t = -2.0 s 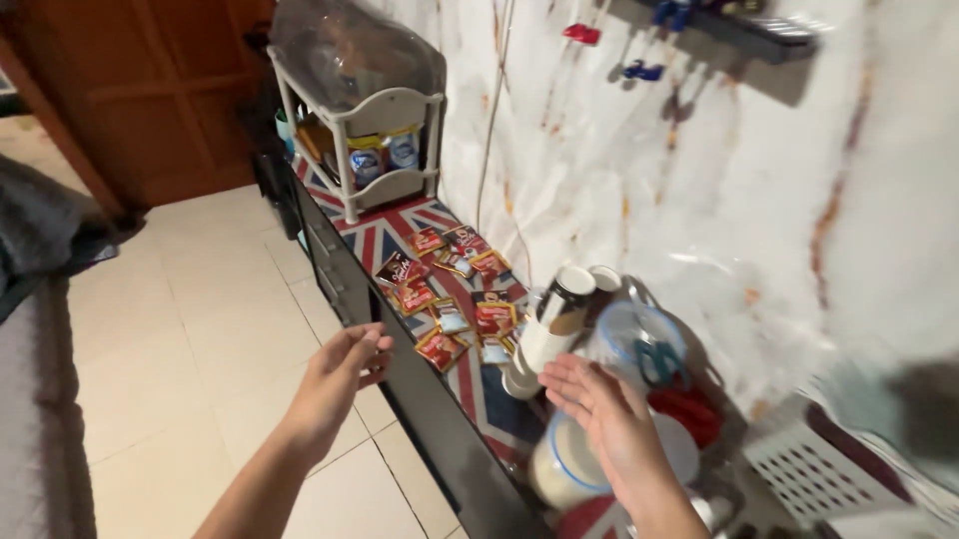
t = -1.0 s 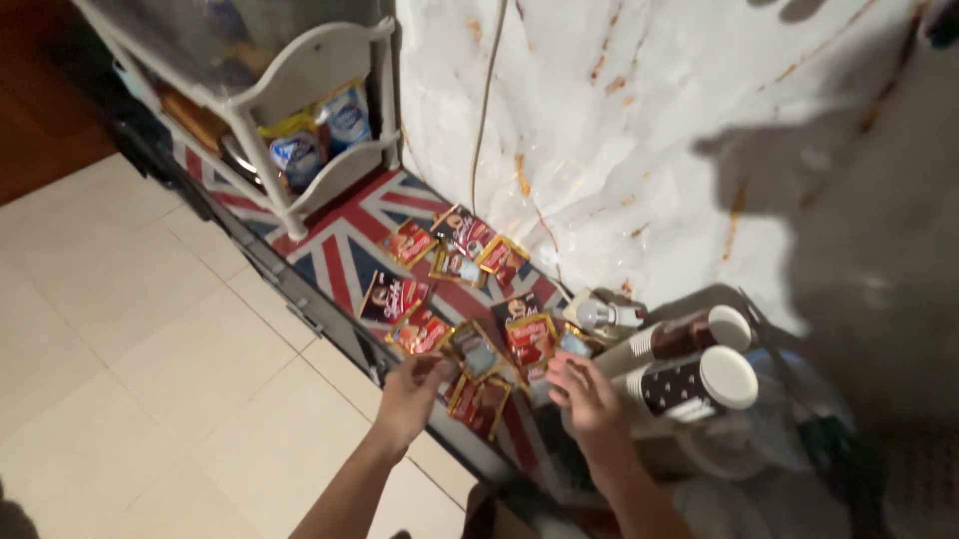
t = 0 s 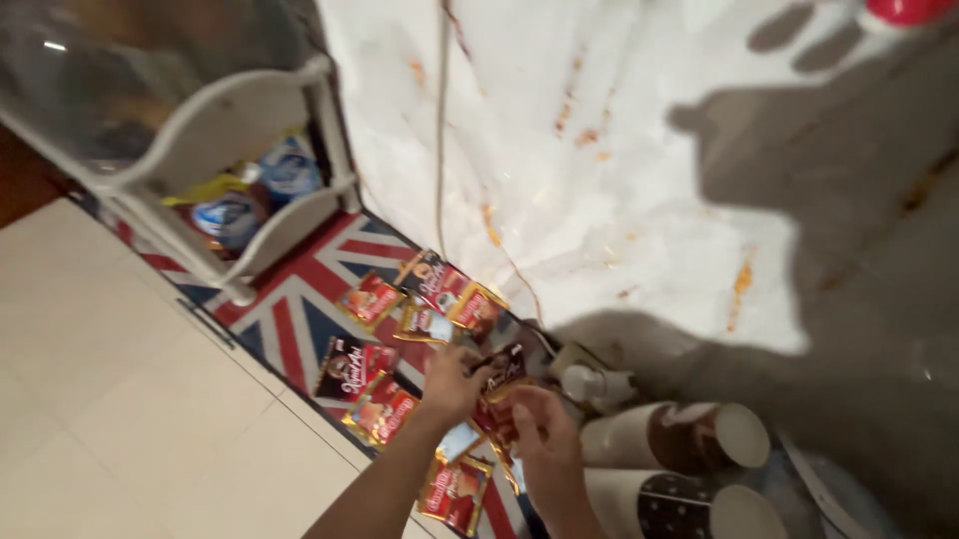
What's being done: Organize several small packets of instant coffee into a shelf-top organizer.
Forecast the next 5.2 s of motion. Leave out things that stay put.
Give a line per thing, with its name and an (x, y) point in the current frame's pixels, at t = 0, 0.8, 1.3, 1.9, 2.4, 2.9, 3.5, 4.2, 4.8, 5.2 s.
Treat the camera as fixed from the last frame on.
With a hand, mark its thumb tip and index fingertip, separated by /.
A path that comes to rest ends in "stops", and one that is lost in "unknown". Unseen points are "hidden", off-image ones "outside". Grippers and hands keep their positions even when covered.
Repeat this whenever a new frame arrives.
black and red Kapal Api coffee packet: (502, 370) (171, 437) (195, 377) (161, 397) (68, 488) hidden hidden (193, 431) (135, 453) (98, 453)
black and red Kapal Api coffee packet: (433, 280) (433, 280) (422, 277) (311, 303) (152, 495) outside (163, 500) (222, 421) (155, 453) (124, 450)
black and red Kapal Api coffee packet: (355, 368) (355, 368) (355, 368) (355, 368) (355, 368) (355, 368) (355, 368) (355, 368) (343, 383) (294, 343)
left hand: (490, 372)/(476, 362) (156, 427)/(193, 408) (175, 376)/(231, 366) (155, 378)/(213, 360) (118, 458)/(158, 438) (73, 506)/(136, 472) (40, 505)/(82, 424) (212, 415)/(242, 404) (143, 436)/(182, 433) (107, 436)/(149, 430)
right hand: (519, 408)/(512, 396) (418, 322)/(424, 313) (419, 304)/(426, 280) (311, 323)/(316, 317) (82, 430)/(82, 402) (10, 504)/(71, 477) (85, 472)/(108, 451) (212, 316)/(238, 329) (345, 396)/(353, 342) (295, 336)/(291, 325)

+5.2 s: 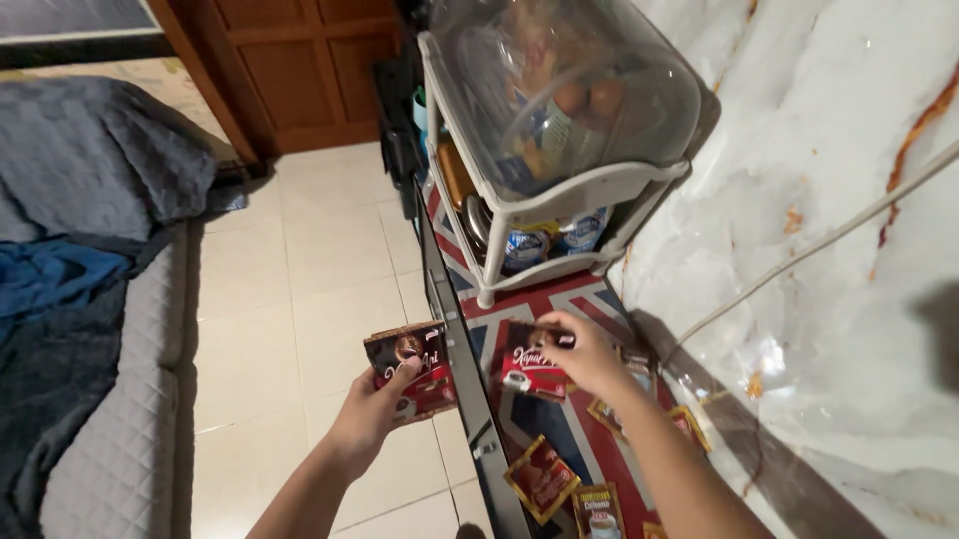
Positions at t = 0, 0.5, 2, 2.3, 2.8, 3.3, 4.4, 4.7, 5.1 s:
black and red Kapal Api coffee packet: (411, 371) (363, 339) hidden hidden hidden hidden hidden hidden hidden
black and red Kapal Api coffee packet: (411, 374) (364, 343) hidden hidden hidden hidden hidden hidden hidden
black and red Kapal Api coffee packet: (536, 361) (513, 316) hidden hidden hidden hidden hidden hidden hidden
left hand: (410, 359)/(421, 366) (357, 327)/(376, 332) unknown
right hand: (539, 354)/(538, 343) (498, 270)/(515, 279) unknown

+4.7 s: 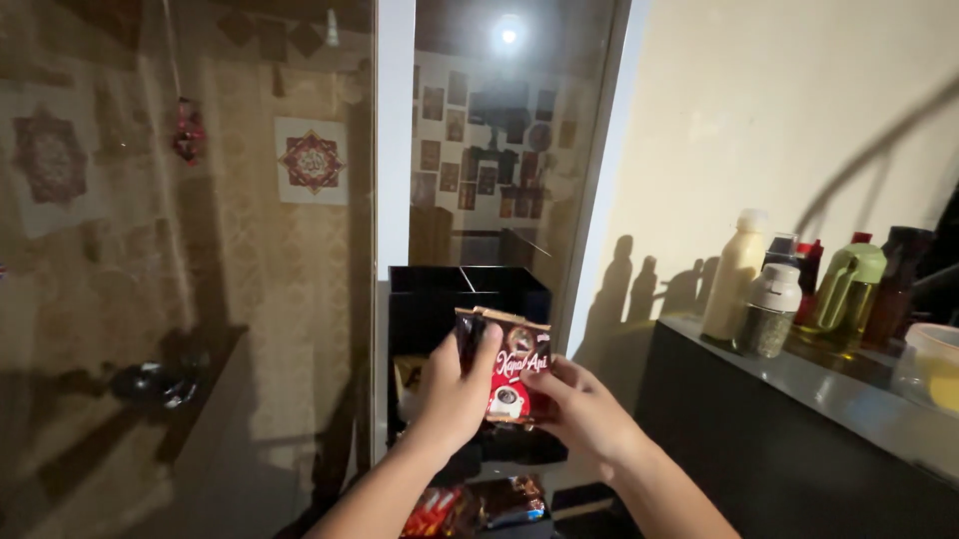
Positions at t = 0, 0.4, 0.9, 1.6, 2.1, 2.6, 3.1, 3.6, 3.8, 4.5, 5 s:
black and red Kapal Api coffee packet: (501, 367) (450, 370) (430, 401) (427, 408) (435, 408) (431, 406) (444, 410) (446, 400) (449, 400) (442, 394) (442, 394)
black and red Kapal Api coffee packet: (506, 367) (550, 360) (512, 394) (516, 386) (517, 402) (508, 401) (505, 405) (501, 403) stops
black and red Kapal Api coffee packet: (511, 368) (551, 361) (512, 395) (519, 386) (516, 405) (508, 402) (505, 408) (501, 406) stops
left hand: (499, 336)/(492, 338) (452, 367)/(445, 351) (433, 405)/(425, 388) (425, 389)/(424, 374) (431, 388)/(427, 374) (423, 378)/(417, 367) (436, 451)/(447, 362) (428, 452)/(438, 359) (426, 440)/(437, 369) (416, 440)/(436, 393) (422, 432)/(449, 371)
right hand: (531, 373)/(516, 367) (566, 361)/(561, 346) (525, 389)/(525, 370) (536, 381)/(526, 361) (528, 387)/(525, 347) (523, 378)/(511, 357) (519, 443)/(504, 396) (515, 452)/(505, 393) (520, 453)/(511, 395) (523, 443)/(514, 392) (520, 442)/(501, 357)

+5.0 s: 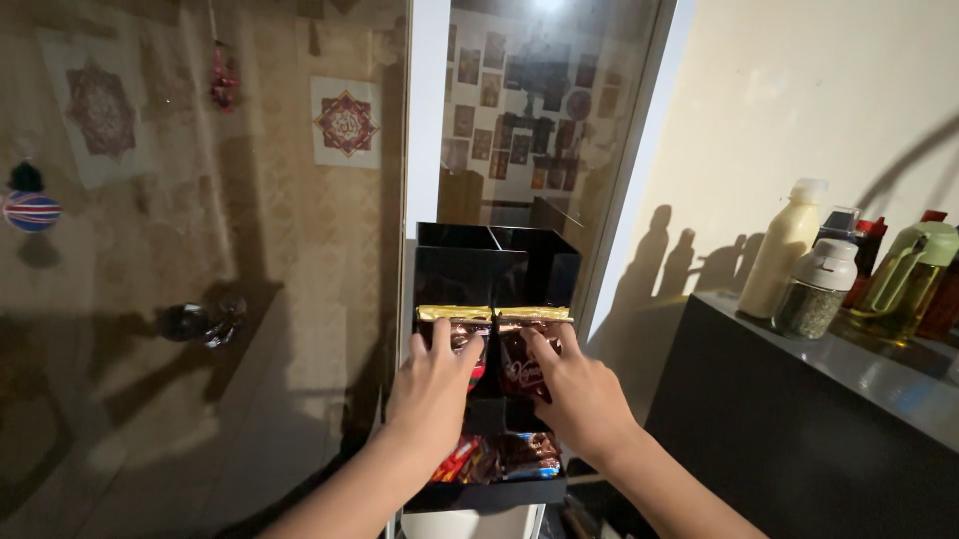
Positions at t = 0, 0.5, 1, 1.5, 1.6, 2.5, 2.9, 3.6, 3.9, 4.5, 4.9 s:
left hand: (446, 389)/(475, 332) (449, 379)/(476, 329) (448, 369)/(473, 322) (446, 388)/(467, 319) (451, 394)/(464, 322) (325, 401)/(295, 351) unknown
right hand: (542, 406)/(527, 322) (543, 404)/(529, 325) (540, 402)/(527, 323) (540, 406)/(528, 331) (537, 407)/(529, 325) (484, 373)/(480, 333) outside unknown

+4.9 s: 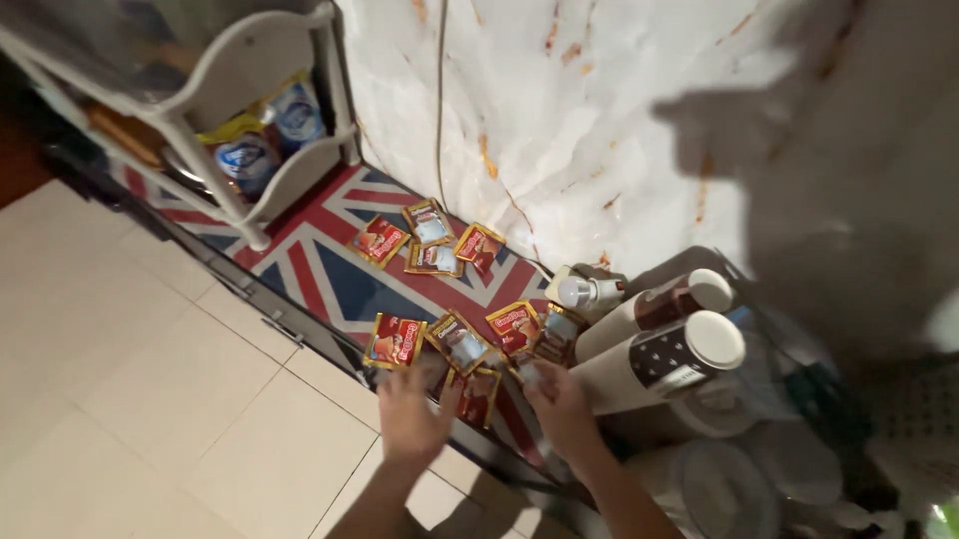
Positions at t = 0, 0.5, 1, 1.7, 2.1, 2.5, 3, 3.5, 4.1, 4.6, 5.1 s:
gold and blue Coffeemix packet: (458, 343) (458, 343) (458, 343) (449, 342) (439, 350) (418, 342) (367, 338) (360, 351) (352, 308) (356, 316) (360, 326)
gold and blue Coffeemix packet: (559, 332) (559, 332) (495, 299) (473, 298) (467, 314) (471, 277) (359, 324) (320, 350) (316, 313) (315, 321) (314, 331)
red Good Day coffee packet: (394, 340) (394, 323) (358, 292) (346, 292) stops
red Good Day coffee packet: (474, 397) (462, 378) (420, 333) (398, 321) stops
red Good Day coffee packet: (515, 326) (514, 324) (458, 291) (410, 279) stops
left hand: (456, 387)/(428, 370) (473, 397)/(444, 337) (405, 345)/(383, 305) (422, 352)/(403, 348) (456, 364)/(434, 366) (402, 354)/(410, 345) (333, 340)/(357, 317) (334, 360)/(325, 326) (253, 321)/(294, 328) (173, 324)/(213, 335) (305, 304)/(275, 256)
right hand: (529, 387)/(535, 368) (515, 400)/(519, 329) (459, 357)/(464, 306) (467, 317)/(481, 328) (476, 323)/(493, 314) (501, 268)/(500, 264) (360, 284)/(370, 279) (325, 278)/(336, 305) (339, 228)/(351, 271) (333, 212)/(358, 218) (290, 268)/(326, 276)

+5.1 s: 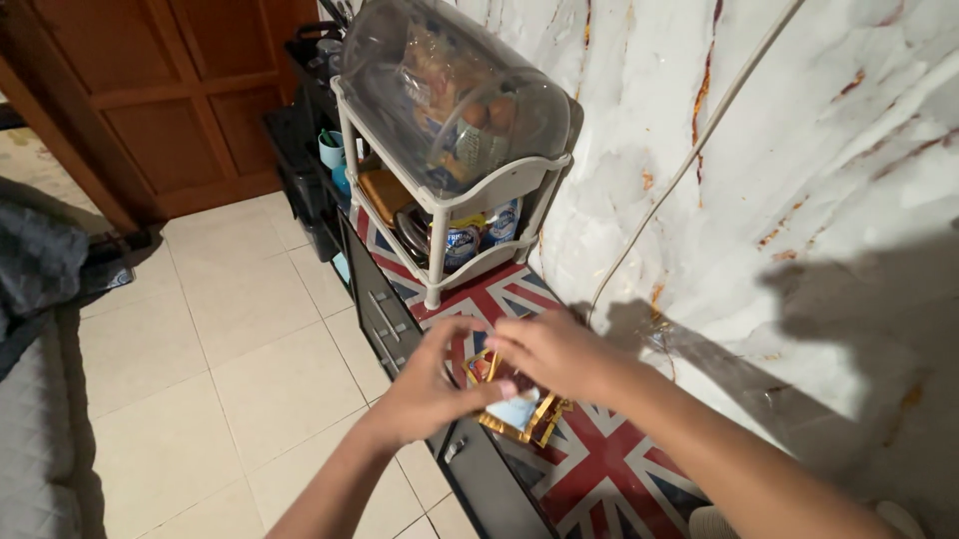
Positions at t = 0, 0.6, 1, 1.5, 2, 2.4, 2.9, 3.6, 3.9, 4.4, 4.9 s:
gold and blue Coffeemix packet: (517, 410) (490, 430) (478, 436) (448, 386) (436, 337) (430, 335) (409, 342) (405, 330) (370, 336) (349, 319) (345, 310)
gold and blue Coffeemix packet: (514, 407) (490, 433) (478, 437) (448, 387) (436, 338) (430, 336) (409, 343) (407, 331) (371, 337) (349, 321) (345, 312)
gold and blue Coffeemix packet: (562, 330) (562, 330) (562, 330) (557, 331) (553, 332) (549, 333) (548, 341) (499, 291) (506, 311) (465, 313) (477, 325)
left hand: (508, 380)/(485, 331) (508, 431)/(533, 420) (485, 463)/(518, 433) (460, 402)/(480, 373) (438, 322)/(457, 327) (431, 321)/(446, 327) (432, 338)/(428, 333) (423, 326)/(425, 325) (391, 331)/(391, 328) (364, 311)/(368, 311) (362, 300)/(369, 300)
right hand: (493, 344)/(511, 359) (463, 364)/(481, 359) (445, 372)/(459, 376) (540, 286)/(538, 308) (553, 337)/(575, 337) (529, 353)/(575, 334) (535, 342)/(572, 342) (523, 264)/(505, 269) (501, 314)/(502, 315) (479, 314)/(483, 309) (465, 289)/(473, 293)

